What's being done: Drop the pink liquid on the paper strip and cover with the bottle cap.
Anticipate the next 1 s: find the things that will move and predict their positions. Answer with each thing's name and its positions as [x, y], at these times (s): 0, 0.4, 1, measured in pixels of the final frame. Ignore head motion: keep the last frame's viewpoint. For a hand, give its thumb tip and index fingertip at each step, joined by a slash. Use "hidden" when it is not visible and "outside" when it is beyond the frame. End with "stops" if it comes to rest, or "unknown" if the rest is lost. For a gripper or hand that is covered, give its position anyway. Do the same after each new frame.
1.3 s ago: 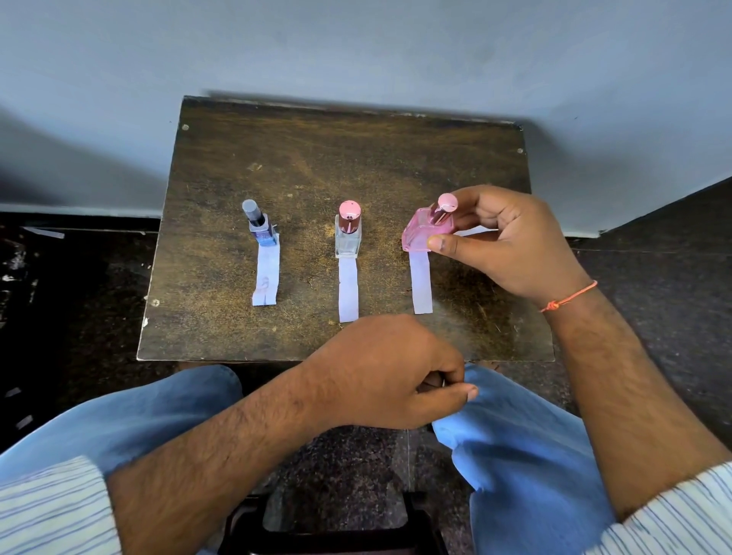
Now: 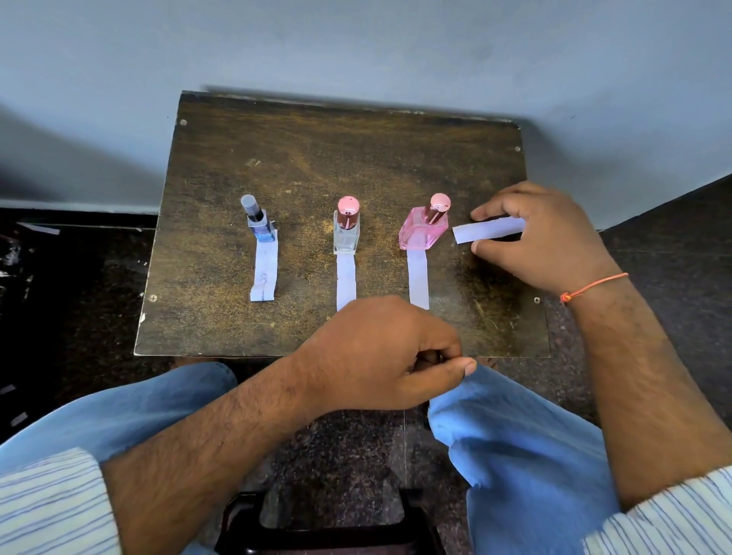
white paper strip: [489, 230] [497, 255] [513, 271]
right hand: [477, 245]/[473, 218] [480, 235]/[498, 235] [499, 250]/[520, 255]

